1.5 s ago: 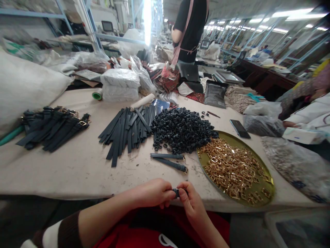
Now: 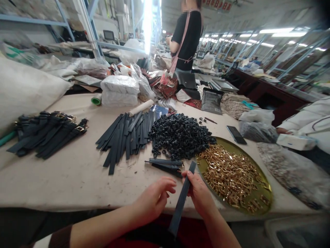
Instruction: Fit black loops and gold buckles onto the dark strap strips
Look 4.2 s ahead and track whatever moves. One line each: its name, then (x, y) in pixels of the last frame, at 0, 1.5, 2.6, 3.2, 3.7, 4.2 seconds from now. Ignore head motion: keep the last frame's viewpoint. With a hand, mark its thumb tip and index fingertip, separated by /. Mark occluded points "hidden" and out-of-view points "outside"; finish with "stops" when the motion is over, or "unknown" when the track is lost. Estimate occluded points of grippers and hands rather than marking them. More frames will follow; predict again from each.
dark strap strip: (183, 196) (172, 176) hidden (183, 193) (189, 194) (185, 189)
small black loop: hidden (187, 163) (203, 177) (190, 191) (187, 193) hidden
left hand: (173, 195)/(179, 191) (171, 179)/(173, 181) unknown
right hand: (187, 172)/(181, 175) (190, 162)/(188, 164) (204, 178)/(200, 180) (195, 193)/(191, 186) (193, 195)/(189, 193) (218, 171)/(218, 176)

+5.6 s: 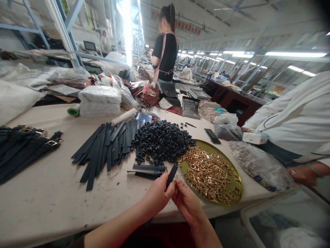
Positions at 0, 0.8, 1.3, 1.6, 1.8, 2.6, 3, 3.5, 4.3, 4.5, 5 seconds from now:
dark strap strip: (169, 179) (164, 177) (165, 178) (167, 177) (169, 180) (163, 183) (162, 183) (164, 190) (167, 193) (167, 194) (161, 200)
gold buckle: (175, 183) (172, 180) (173, 184) (174, 182) (175, 185) (171, 187) (169, 186) (177, 181) (167, 198) (166, 200) (162, 199)
left hand: (174, 183)/(174, 185) (173, 176)/(169, 181) (175, 179)/(173, 183) (177, 181)/(173, 187) (179, 183)/(175, 190) (168, 186)/(170, 186) (168, 187)/(170, 188) (167, 191)/(167, 197) (168, 196)/(165, 203) (168, 198)/(165, 203) (162, 202)/(158, 207)
right hand: (177, 181)/(175, 184) (175, 176)/(173, 184) (177, 180)/(173, 187) (178, 184)/(174, 190) (179, 187)/(175, 193) (175, 191)/(173, 191) (169, 190)/(171, 183) (179, 184)/(179, 178) (169, 195)/(168, 195) (168, 197)/(167, 196) (166, 204)/(167, 204)

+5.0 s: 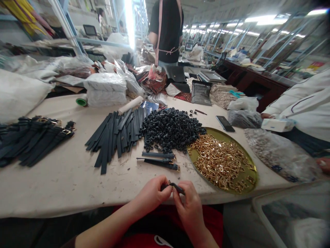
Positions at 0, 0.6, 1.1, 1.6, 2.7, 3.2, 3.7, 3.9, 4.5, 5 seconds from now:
dark strap strip: (170, 185) (172, 179) (171, 175) (175, 176) (165, 169) (169, 168) (169, 170) stops
gold buckle: (170, 184) (170, 177) (169, 174) (170, 177) (176, 167) hidden hidden hidden hidden hidden
small black loop: hidden hidden hidden hidden (180, 155) (179, 168) (175, 169) (177, 169) (175, 172) (177, 171)
left hand: (171, 187)/(166, 192) (177, 183)/(168, 185) (172, 179)/(167, 184) (173, 180)/(169, 188) (165, 170)/(162, 176) (171, 168)/(170, 172) (169, 172)/(168, 175) (170, 173)/(170, 174) (169, 174)/(167, 178) (170, 172)/(169, 177)
right hand: (175, 189)/(175, 189) (176, 183)/(175, 183) (176, 180)/(174, 180) (178, 177)/(177, 179) (180, 155)/(180, 159) (177, 170)/(175, 164) (177, 173)/(176, 169) (180, 169)/(177, 166) (177, 174)/(176, 168) (178, 168)/(176, 168)

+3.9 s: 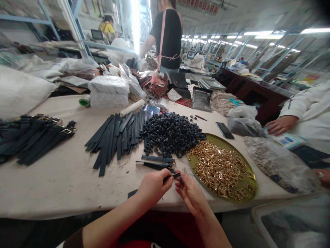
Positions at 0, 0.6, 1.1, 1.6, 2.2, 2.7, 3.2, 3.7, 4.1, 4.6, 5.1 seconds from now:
dark strap strip: (170, 176) (168, 178) (169, 177) (171, 179) (172, 178) (170, 182) (168, 184) (168, 187) (165, 189) (168, 197) (168, 202)
gold buckle: hidden hidden hidden hidden hidden hidden (170, 184) (175, 187) (182, 188) (180, 196) (181, 203)
small black loop: (178, 175) (175, 178) (178, 177) (179, 178) (180, 175) (176, 182) (175, 183) (174, 191) (171, 189) (171, 197) (170, 202)
left hand: (171, 178)/(170, 180) (169, 179)/(167, 183) (170, 177)/(169, 182) (173, 179)/(171, 184) (173, 178)/(172, 183) (172, 183)/(170, 188) (170, 186)/(173, 179) (171, 187)/(169, 178) (168, 195)/(175, 193) (171, 201)/(175, 191) (171, 205)/(166, 218)
right hand: (180, 174)/(177, 171) (177, 180)/(176, 173) (179, 174)/(177, 174) (182, 176)/(175, 176) (184, 174)/(182, 175) (179, 181)/(178, 178) (179, 180)/(178, 180) (176, 186)/(171, 187) (176, 184)/(179, 185) (173, 194)/(172, 196) (173, 200)/(172, 201)

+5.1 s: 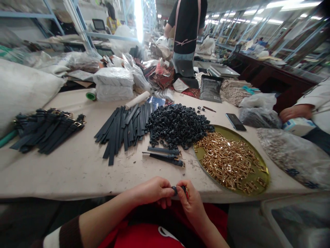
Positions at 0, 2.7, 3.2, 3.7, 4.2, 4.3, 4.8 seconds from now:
dark strap strip: hidden (99, 136) (109, 134) (161, 181) (174, 162) (174, 164) (174, 178)
small black loop: hidden hidden hidden (180, 152) (188, 160) (187, 161) (177, 178)
left hand: (176, 194)/(172, 205) (96, 134)/(92, 134) (116, 135)/(118, 132) (169, 173)/(174, 168) (176, 164)/(173, 170) (175, 167)/(172, 173) (175, 179)/(174, 186)
right hand: (178, 188)/(178, 189) (164, 172)/(164, 169) (188, 157)/(187, 152) (182, 151)/(181, 152) (188, 160)/(187, 156) (188, 161)/(186, 158) (182, 176)/(179, 173)

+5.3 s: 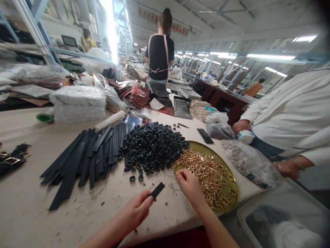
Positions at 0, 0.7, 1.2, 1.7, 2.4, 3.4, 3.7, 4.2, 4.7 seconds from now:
dark strap strip: (153, 195) (155, 186) (146, 202) (150, 208) (149, 215) (144, 196) (140, 195) (145, 209) (147, 211)
gold buckle: (176, 172) (163, 186) (155, 202) (154, 204) (152, 211) hidden hidden hidden (151, 210)
small black loop: hidden hidden hidden hidden hidden (156, 174) (154, 177) (153, 205) (154, 210)
left hand: (158, 199)/(157, 204) (163, 187)/(161, 190) (157, 203)/(153, 206) (151, 212)/(149, 221) (155, 218)/(152, 227) (146, 200)/(148, 200) (142, 195)/(143, 202) (147, 210)/(147, 221) (150, 213)/(153, 200)
right hand: (174, 175)/(174, 180) (162, 184)/(163, 187) (155, 206)/(155, 200) (156, 204)/(157, 198) (157, 216)/(157, 216) (156, 178)/(155, 181) (155, 180)/(156, 183) (155, 203)/(156, 201) (159, 205)/(155, 204)

